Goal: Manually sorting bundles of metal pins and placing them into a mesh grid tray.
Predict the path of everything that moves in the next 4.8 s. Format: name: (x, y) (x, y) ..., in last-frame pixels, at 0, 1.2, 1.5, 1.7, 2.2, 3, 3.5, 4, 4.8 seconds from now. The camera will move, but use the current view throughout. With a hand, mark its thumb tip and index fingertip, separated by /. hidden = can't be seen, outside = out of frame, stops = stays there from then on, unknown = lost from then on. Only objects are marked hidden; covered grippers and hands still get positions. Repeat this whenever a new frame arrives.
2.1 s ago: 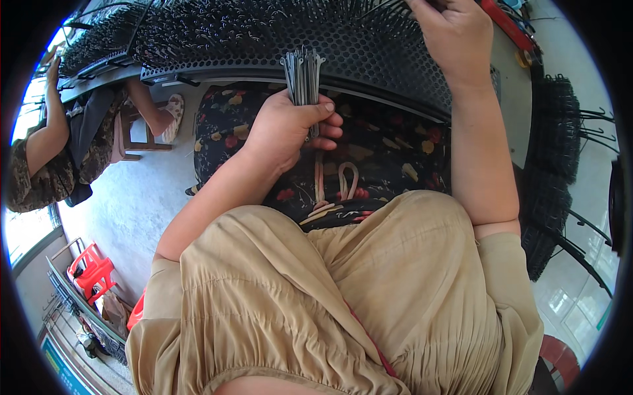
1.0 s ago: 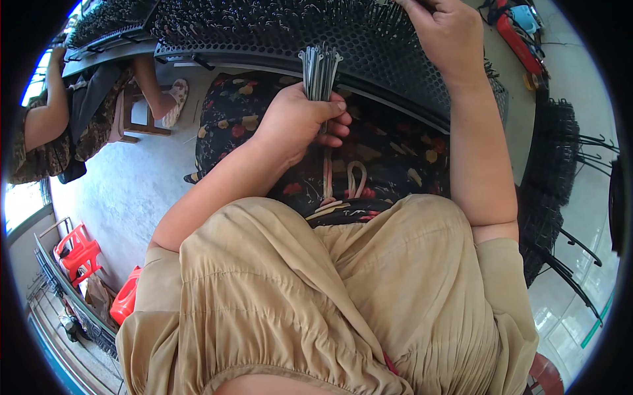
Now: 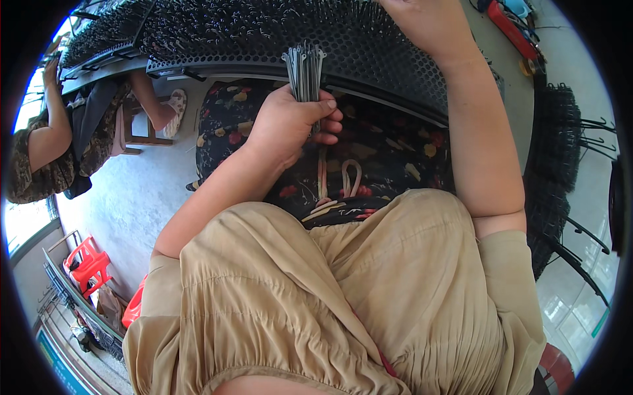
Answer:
bundle of metal pins: (306, 81) (308, 83) (307, 85) (312, 84) (311, 84) (311, 85) (318, 85) (338, 86) (337, 81)
left hand: (332, 101)/(330, 99) (334, 105)/(331, 104) (333, 106)/(330, 105) (337, 106)/(334, 104) (336, 106)/(333, 104) (338, 105)/(336, 105) (340, 104)/(341, 102) (358, 106)/(362, 105) (357, 103)/(357, 99)
right hand: outside (409, 4)/outside (406, 7)/outside (415, 7)/outside outside (417, 6)/outside (398, 10)/outside (378, 73)/(371, 53) (429, 36)/(429, 29)

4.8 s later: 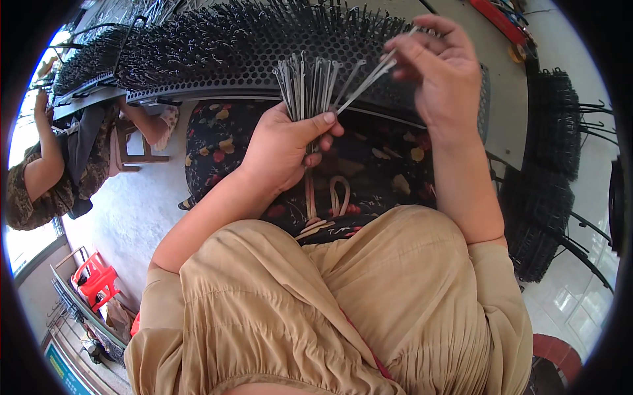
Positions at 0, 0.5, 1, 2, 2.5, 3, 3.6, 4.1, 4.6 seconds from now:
single metal pin: (384, 63) (392, 18) hidden hidden hidden hidden hidden hidden hidden
single metal pin: (364, 87) (362, 95) (358, 82) (394, 19) hidden hidden hidden hidden hidden
single metal pin: (349, 82) (341, 84) (332, 75) (338, 85) (338, 88) (356, 92) (420, 29) hidden hidden
left hand: (331, 116)/(332, 112) (328, 115)/(327, 113) (322, 110)/(323, 110) (326, 116)/(324, 115) (325, 118)/(324, 116) (336, 121)/(342, 122) (330, 122)/(336, 115) (326, 117)/(328, 115) (340, 121)/(345, 112)
right hand: (403, 32)/(403, 24) (398, 12)/(412, 3) (399, 35)/(396, 21) (409, 9)/(402, 1) (374, 20)/outside (366, 82)/(358, 70) (426, 19)/(437, 15) (384, 48)/(384, 29) (359, 92)/(358, 88)

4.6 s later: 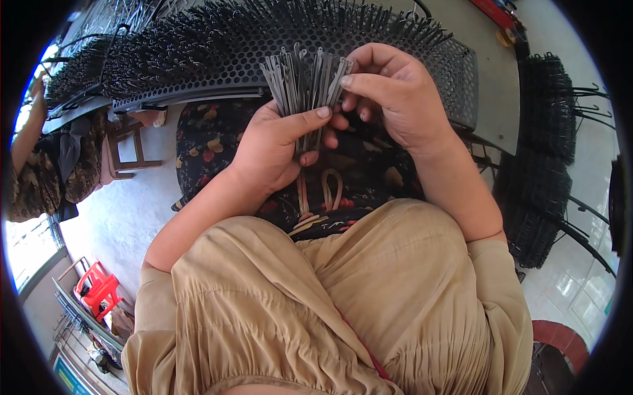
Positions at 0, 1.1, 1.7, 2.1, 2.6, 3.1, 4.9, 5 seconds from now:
bundle of metal pins: (303, 92) (297, 95) (297, 94) (299, 97) (310, 103) (310, 105) (294, 100) (297, 100)
small pinch of metal pins: hidden hidden (335, 84) (343, 92) (404, 37) (400, 26) hidden hidden
small pinch of metal pins: hidden hidden hidden hidden hidden hidden (399, 51) (429, 38)
left hand: (326, 111)/(331, 101) (318, 111)/(318, 111) (322, 111)/(323, 106) (327, 117)/(328, 109) (332, 126)/(331, 126) (332, 127)/(330, 126) (321, 120)/(322, 116) (322, 121)/(322, 117)
right hand: (345, 79)/(344, 75) outside (347, 72)/(351, 57) (366, 63)/(362, 52) (445, 19)/(445, 11) (422, 20)/(422, 16) (441, 38)/(444, 28) (458, 33)/(464, 24)

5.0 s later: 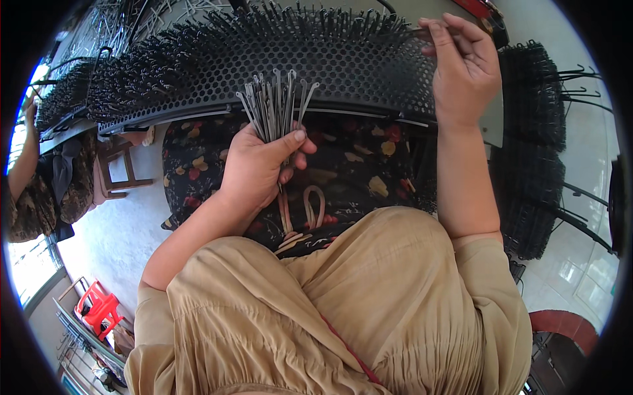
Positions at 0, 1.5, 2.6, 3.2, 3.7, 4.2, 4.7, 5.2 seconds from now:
bundle of metal pins: (273, 114) (275, 116) (274, 111) (281, 116) stops
small pinch of metal pins: hidden hidden (321, 105) (415, 35) (393, 34) (399, 29) (398, 35) hidden
right hand: (436, 27)/(441, 17) (367, 12)/outside (336, 84)/(334, 71) (446, 28)/(450, 21) (409, 32)/(409, 24) (407, 20)/(407, 11) (414, 10)/(417, 5) (388, 27)/(384, 10)

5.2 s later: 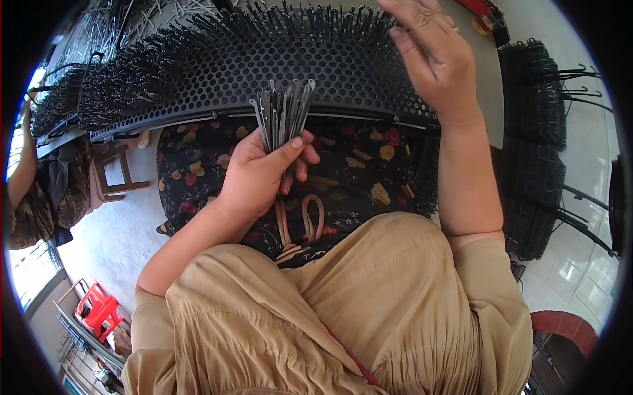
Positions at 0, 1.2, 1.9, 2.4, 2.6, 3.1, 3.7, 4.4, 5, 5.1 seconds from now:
bundle of metal pins: (282, 120) (292, 129) (290, 131) (289, 129) (290, 128) (287, 127) stops
single metal pin: hidden (421, 36) (409, 35) (406, 35) hidden hidden hidden hidden hidden hidden
left hand: (299, 139)/(308, 137) (309, 148)/(317, 137) (309, 150)/(317, 140) (308, 150)/(315, 140) (308, 149)/(315, 141) (305, 147)/(312, 139) stops
right hand: (395, 23)/(392, 5) (439, 23)/(460, 12) (430, 16)/outside (430, 11)/outside (423, 15)/(426, 7) (421, 32)/(432, 25) (426, 23)/(431, 22) (462, 9)/(472, 7) (426, 1)/outside (415, 2)/outside

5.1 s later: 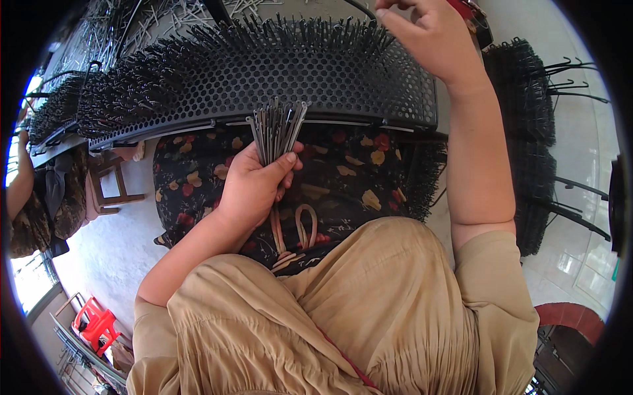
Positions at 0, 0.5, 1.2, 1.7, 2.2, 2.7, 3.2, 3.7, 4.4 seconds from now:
bundle of metal pins: (276, 136) (280, 135) (280, 135) (278, 135) (274, 130) (250, 191) (222, 137) (216, 135) (204, 124)
single metal pin: hidden hidden hidden hidden hidden (324, 191) (260, 19) hidden hidden
single metal pin: hidden hidden hidden hidden hidden hidden hidden (244, 115) (242, 100)
left hand: (295, 154)/(299, 146) (294, 154)/(299, 148) (294, 154)/(299, 148) (294, 153)/(298, 147) (290, 148)/(296, 142) (263, 205)/(271, 199) (241, 152)/(253, 144) (233, 152)/(242, 148) (228, 140)/(239, 139)
right hand: (395, 13)/(390, 5) (387, 25)/(384, 21) (375, 26)/(382, 24) (400, 11)/(403, 10) (406, 32)/(412, 21) (316, 149)/(295, 148) (267, 11)/outside (217, 13)/outside (249, 56)/(233, 53)

